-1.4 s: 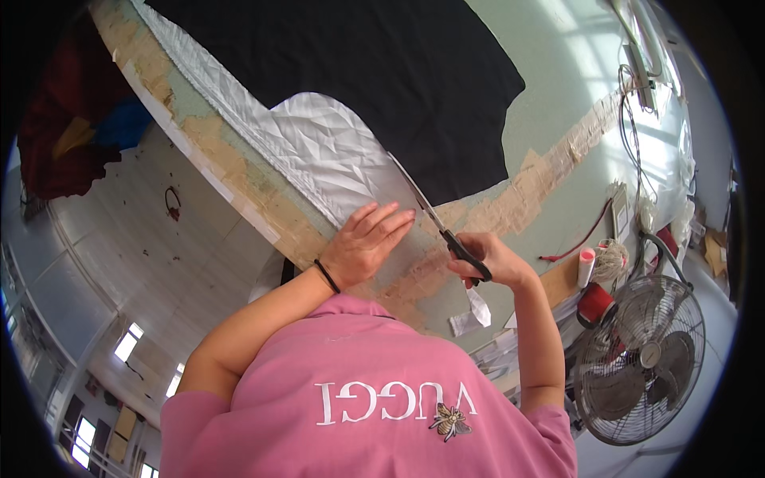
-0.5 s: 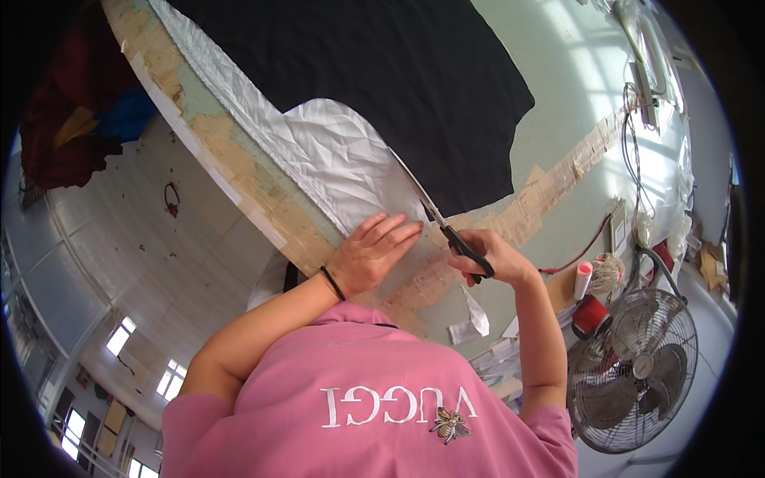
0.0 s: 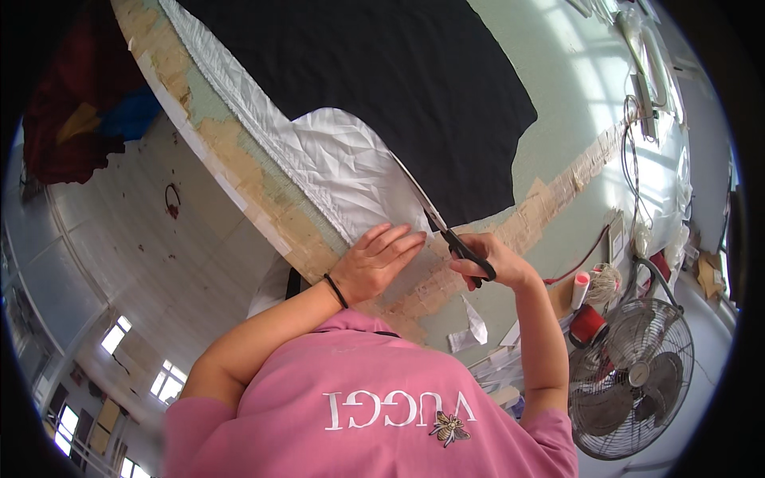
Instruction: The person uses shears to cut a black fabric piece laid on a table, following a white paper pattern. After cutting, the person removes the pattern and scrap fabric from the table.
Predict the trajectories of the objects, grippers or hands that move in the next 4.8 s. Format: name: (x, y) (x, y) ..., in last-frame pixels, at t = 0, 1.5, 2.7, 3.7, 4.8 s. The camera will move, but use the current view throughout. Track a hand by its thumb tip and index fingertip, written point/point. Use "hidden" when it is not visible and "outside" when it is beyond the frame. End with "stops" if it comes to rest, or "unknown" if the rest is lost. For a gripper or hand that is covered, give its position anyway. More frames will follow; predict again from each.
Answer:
black-handled shears: (447, 233) (444, 204) (442, 164) (442, 139) (439, 106)
right hand: (451, 267)/(458, 267) (452, 239)/(458, 239) (460, 197)/(470, 196) (469, 169)/(479, 165) (469, 127)/(488, 115)

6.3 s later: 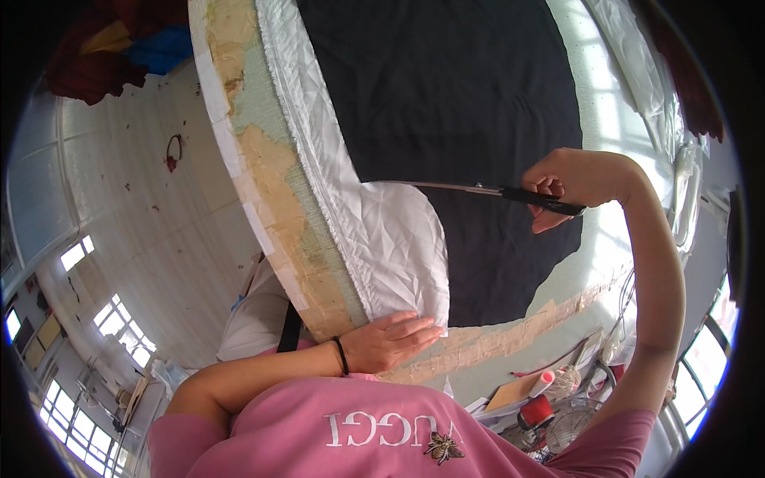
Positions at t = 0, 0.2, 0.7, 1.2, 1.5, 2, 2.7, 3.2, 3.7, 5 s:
black-handled shears: (497, 191) (494, 192) (494, 193) (490, 191) (489, 190) (485, 188) (478, 198) (515, 290) (436, 339) (386, 307)
white satin fabric: (394, 243) (395, 243) (398, 245) (398, 243) (398, 246) (400, 246) (396, 241) (382, 239) (327, 228) (323, 221)
left hand: (410, 353)/(433, 335) (410, 354)/(433, 336) (410, 354)/(433, 336) (411, 354)/(434, 336) (411, 354)/(434, 336) (410, 355)/(434, 336) (413, 347)/(433, 333) (336, 311)/(358, 292) (272, 262)/(281, 248) (286, 215)/(272, 211)
right hand: (534, 233)/(546, 213) (533, 235)/(543, 213) (527, 232)/(543, 213) (526, 235)/(538, 212) (522, 232)/(541, 208) (521, 229)/(543, 202) (511, 243)/(531, 218) (502, 338)/(520, 331) (408, 369)/(414, 362) (364, 340)/(375, 342)

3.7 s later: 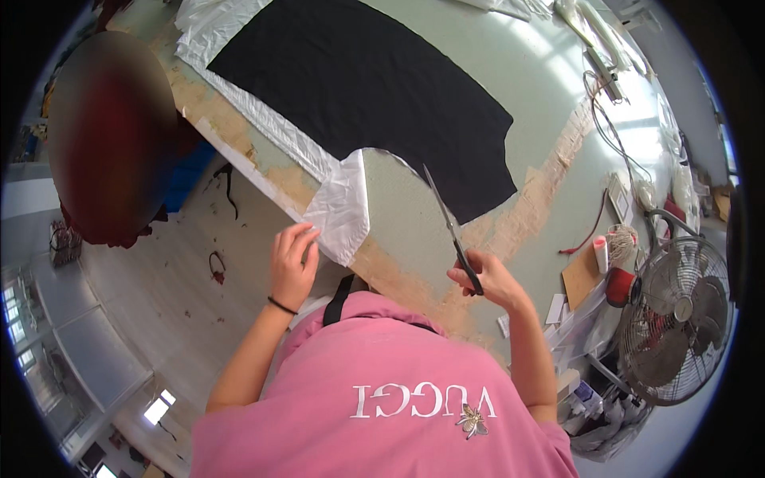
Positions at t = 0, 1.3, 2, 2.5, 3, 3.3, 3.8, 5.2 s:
black-handled shears: (457, 240) (405, 235) (403, 222) (403, 224) (404, 221) (404, 214) (402, 210) (390, 198)
left hand: (316, 243)/(317, 229) (314, 217)/(304, 218) (332, 181)/(326, 170) (332, 184)/(326, 183) stops
right hand: (448, 271)/(458, 275) (399, 261)/(416, 269) (407, 249)/(418, 249) (403, 250)/(418, 253) (409, 247)/(423, 250) (411, 242)/(421, 244) (407, 236)/(424, 238) (397, 225)/(412, 224)

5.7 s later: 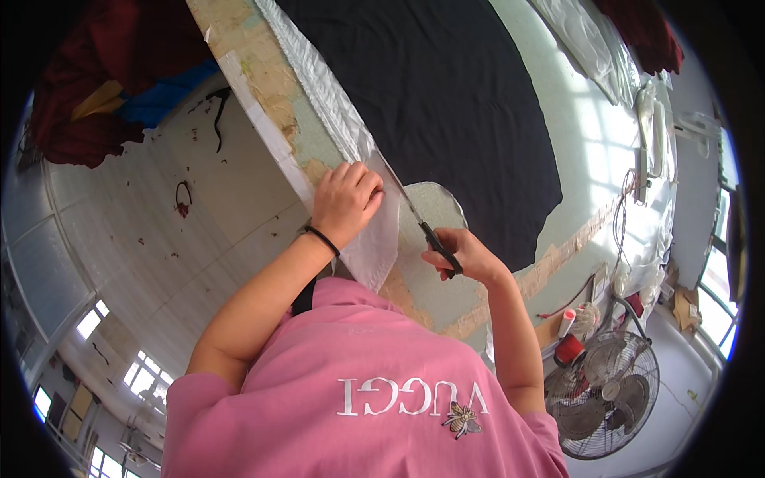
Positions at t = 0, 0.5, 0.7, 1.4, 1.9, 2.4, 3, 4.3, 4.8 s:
black-handled shears: (422, 222) (414, 210) (409, 201) (403, 185) (395, 171) (387, 152) (377, 129) (356, 93) (347, 80)
right hand: (422, 258)/(437, 259) (415, 246)/(429, 250) (412, 239)/(422, 241) (403, 217)/(416, 226) (397, 202)/(412, 210) (388, 185)/(405, 195) (378, 159)/(400, 170) (361, 118)/(383, 135) (353, 108)/(377, 121)

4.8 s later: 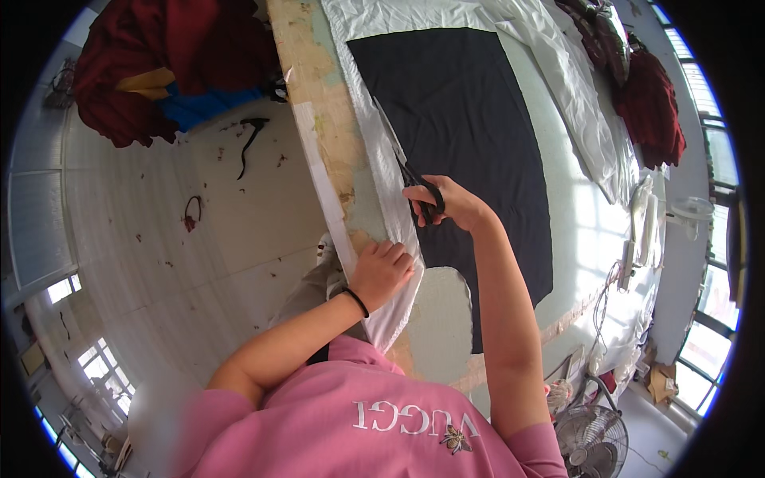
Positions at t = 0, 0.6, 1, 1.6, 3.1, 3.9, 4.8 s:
black-handled shears: (404, 164) (402, 152) (400, 149) (397, 146) (397, 159) (393, 146) (385, 128)
white satin fabric: (400, 295) (401, 294) (402, 297) (395, 291) (377, 161) (377, 156) (375, 151)
left hand: (410, 271)/(405, 269) (411, 271)/(406, 269) (411, 272)/(407, 270) (408, 271)/(405, 262) (362, 152)/(364, 143) stops
right hand: (405, 192)/(419, 206) (401, 176)/(416, 194) (399, 171)/(413, 187) (394, 165)/(407, 178) (392, 183)/(407, 196) (388, 169)/(404, 182) (381, 150)/(394, 162)

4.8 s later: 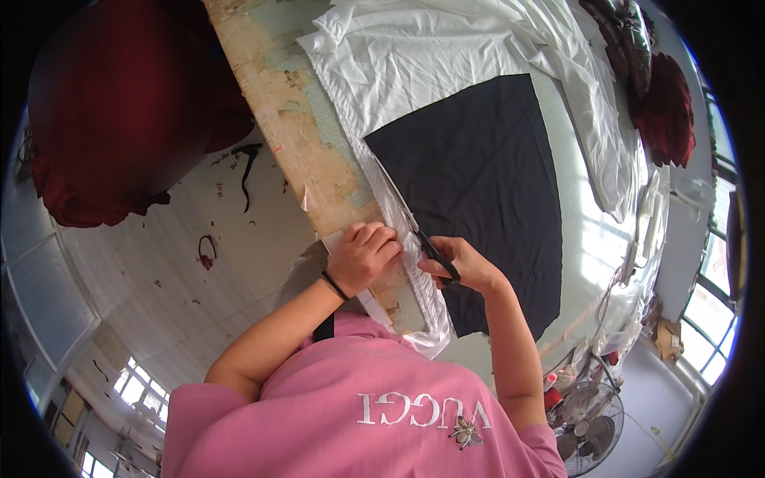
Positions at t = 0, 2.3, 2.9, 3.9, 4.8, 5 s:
black-handled shears: (417, 231) (407, 210) (476, 318) (401, 330) (311, 266) (315, 263)
white satin fabric: (409, 253) (407, 251) (421, 277) (307, 62) (400, 46) (400, 36)
left hand: (395, 252)/(396, 248) (396, 254)/(396, 247) (399, 289)/(404, 282) outside (314, 134)/(345, 124) (313, 131)/(337, 121)
right hand: (418, 265)/(429, 268) (407, 245)/(420, 249) (456, 343)/(455, 340) (378, 357)/(377, 339) (277, 276)/(279, 275) (284, 280)/(284, 277)

